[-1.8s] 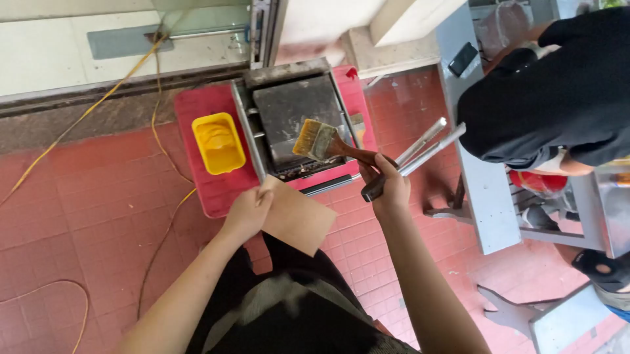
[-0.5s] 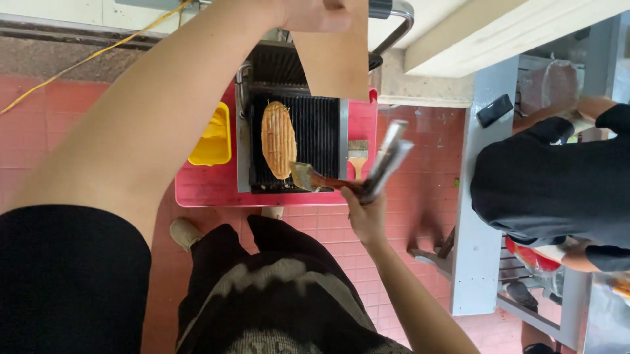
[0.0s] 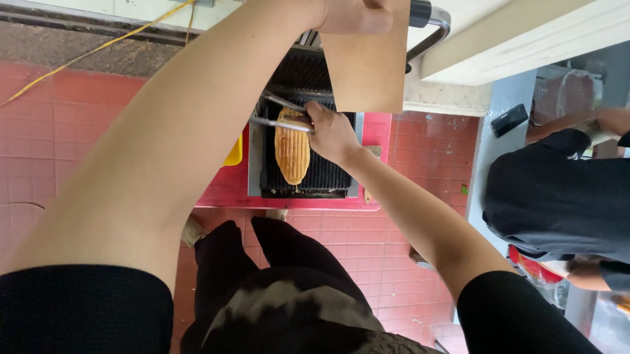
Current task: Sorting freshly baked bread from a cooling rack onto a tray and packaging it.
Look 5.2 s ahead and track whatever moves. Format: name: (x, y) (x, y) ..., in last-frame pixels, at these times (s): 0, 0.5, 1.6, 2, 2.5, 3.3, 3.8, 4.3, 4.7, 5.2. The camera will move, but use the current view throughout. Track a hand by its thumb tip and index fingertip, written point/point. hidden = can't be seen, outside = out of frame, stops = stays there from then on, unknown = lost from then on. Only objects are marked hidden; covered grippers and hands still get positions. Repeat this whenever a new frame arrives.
basting brush with dark brown handle: (300, 118) (268, 199) (234, 174) (223, 167) stops
metal tongs: (287, 115) (246, 241) (353, 210) (460, 238) (373, 194) (345, 190) stops
brown paper sheet: hidden (372, 62) (368, 123) (325, 258) (327, 258) (283, 231) (279, 240) (275, 242) (275, 232) (275, 232)
panini press lid with handle: hidden (319, 57) (327, 95) (315, 137) (313, 141) stops
right hand: (304, 126)/(310, 124) (280, 219)/(276, 211) (351, 233)/(355, 231) (433, 242)/(434, 240) (357, 218)/(360, 213) (329, 222)/(339, 212) stops

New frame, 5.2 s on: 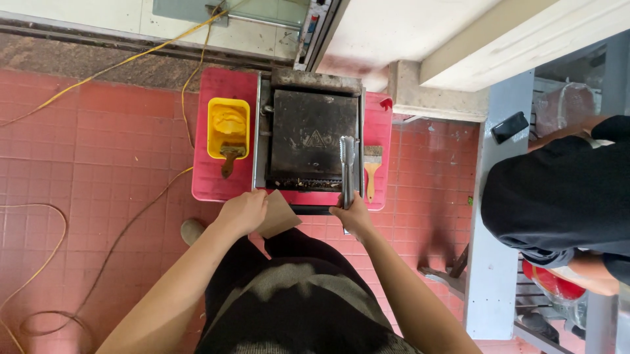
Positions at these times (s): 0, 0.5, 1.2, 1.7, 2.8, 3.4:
metal tongs: (348, 179) (347, 179) (348, 179) (348, 178) (348, 178) (402, 241)
brown paper sheet: (278, 215) (279, 215) (276, 215) (276, 216) (278, 218) (312, 244)
left hand: (265, 200)/(262, 200) (265, 198)/(262, 196) (264, 200)/(260, 199) (262, 199)/(260, 197) (265, 202)/(261, 201) (310, 225)/(313, 221)
right hand: (330, 210)/(340, 202) (330, 209)/(341, 202) (330, 209)/(341, 202) (331, 209)/(342, 202) (332, 209)/(342, 201) (377, 247)/(382, 247)

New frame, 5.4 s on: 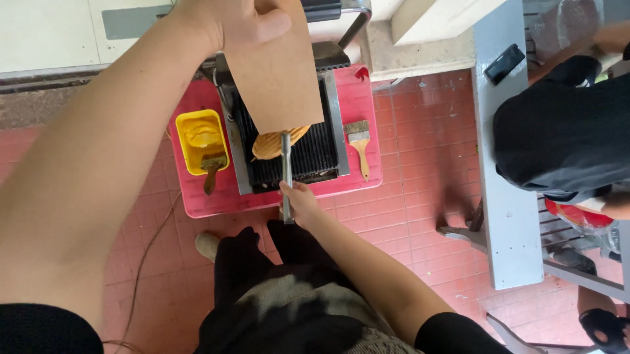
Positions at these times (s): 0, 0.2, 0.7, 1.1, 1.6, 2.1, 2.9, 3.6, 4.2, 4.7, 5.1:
metal tongs: (286, 174) (294, 183) (389, 217) (393, 209) (303, 196) (294, 202) stops
brown paper sheet: (276, 71) (284, 91) (313, 230) (312, 238) (300, 231) (301, 240) (303, 238) stops
panini press lid with handle: (323, 49) (329, 62) (289, 138) (287, 133) stops
left hand: (284, 19)/(279, 8) (290, 43)/(284, 28) (308, 231)/(306, 225) (298, 232)/(300, 223) (292, 241)/(301, 230) (294, 246)/(289, 244) (291, 241)/(289, 240) stops
right hand: (282, 183)/(285, 184) (302, 204)/(306, 195) (383, 228)/(390, 224) (374, 224)/(385, 223) (328, 210)/(324, 199) (324, 203)/(319, 196) (323, 208)/(321, 195) stops

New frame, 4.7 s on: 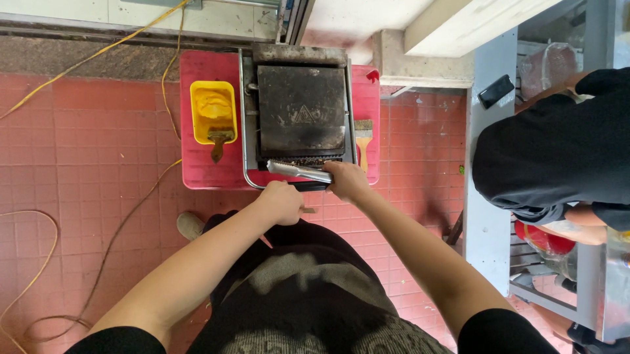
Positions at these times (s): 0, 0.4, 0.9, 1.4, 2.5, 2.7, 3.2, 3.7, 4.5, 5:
metal tongs: (301, 173) (301, 173) (301, 172) (301, 172) (301, 172) (301, 172) (301, 172) (299, 172) (355, 165) (368, 192)
brown paper sheet: (307, 209) (307, 210) (309, 207) (308, 206) (308, 206) (308, 206) (309, 206) (309, 207) (312, 199) (309, 166)
panini press lid with handle: (301, 110) (302, 110) (301, 110) (301, 110) (302, 111) (301, 110) (301, 110) (300, 111) (302, 112) (314, 79)
left hand: (297, 211)/(291, 212) (296, 210)/(293, 213) (297, 209)/(295, 211) (296, 208)/(295, 211) (299, 209)/(296, 211) (300, 209)/(296, 211) (299, 207)/(298, 210) (300, 208)/(300, 210) (305, 201)/(299, 201) (321, 136)/(298, 132)
right hand: (327, 187)/(325, 173) (327, 187)/(325, 172) (326, 190)/(324, 172) (326, 189)/(325, 172) (326, 190)/(323, 172) (327, 190)/(323, 172) (327, 190)/(324, 172) (327, 190)/(323, 171) (347, 191)/(356, 192) (366, 210)/(370, 212)

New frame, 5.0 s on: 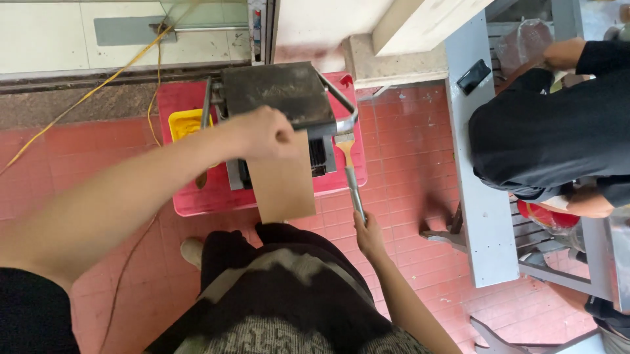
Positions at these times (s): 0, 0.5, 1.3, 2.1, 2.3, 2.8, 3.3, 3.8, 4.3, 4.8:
metal tongs: (355, 195) (296, 180) (278, 143) (432, 233) (426, 221) (327, 151) (195, 318) outside outside outside
brown paper sheet: (282, 180) (270, 63) (261, 46) (283, 213) (294, 223) (215, 157) outside outside outside outside
panini press lid with handle: (276, 96) (298, 55) (287, 36) (276, 123) (272, 120) (272, 120) (272, 120) hidden hidden hidden
toasted baguette sandwich: hidden (273, 131) (267, 108) (435, 188) (426, 176) (280, 128) outside outside outside outside
left hand: (289, 149)/(268, 149) (269, 34)/(260, 26) (251, 5)/(254, 3) (287, 208)/(283, 207) (290, 204)/(286, 207) (208, 154)/(209, 150) outside outside outside outside
right hand: (355, 212)/(361, 214) (299, 184)/(295, 188) (280, 145)/(282, 144) (427, 255)/(433, 245) (428, 246)/(432, 233) (348, 175)/(340, 157) (228, 317)/(206, 305) outside outside outside

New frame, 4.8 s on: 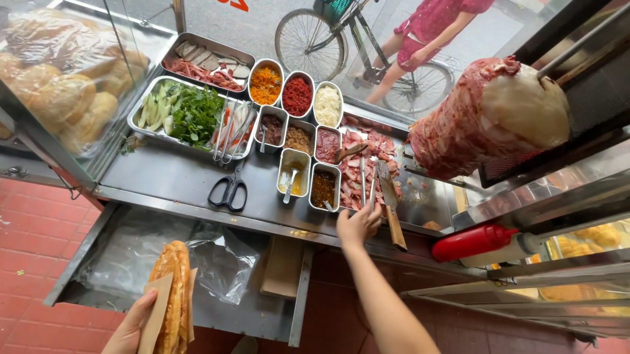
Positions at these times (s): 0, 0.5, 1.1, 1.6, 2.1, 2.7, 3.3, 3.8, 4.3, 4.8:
brown paper sheet: (159, 313) (245, 295) (215, 286) (315, 314) outside outside outside outside outside outside
toasted baguette sandwich: (171, 298) (246, 292) (213, 294) (311, 314) outside outside outside outside outside outside
clear plastic bag: (224, 264) (224, 264) (229, 259) (295, 328) outside outside outside outside outside outside
metal-framed glass cabinet door: hidden hidden hidden hidden (499, 245) (499, 245) (499, 245) (499, 245) (560, 302) outside
left hand: (153, 292)/(176, 288) (240, 277)/(245, 276) (199, 250)/(199, 246) outside outside outside outside outside outside outside
right hand: (346, 214)/(367, 203) (246, 296)/(245, 286) (222, 291)/(211, 293) (308, 319)/(302, 312) outside outside outside outside outside outside

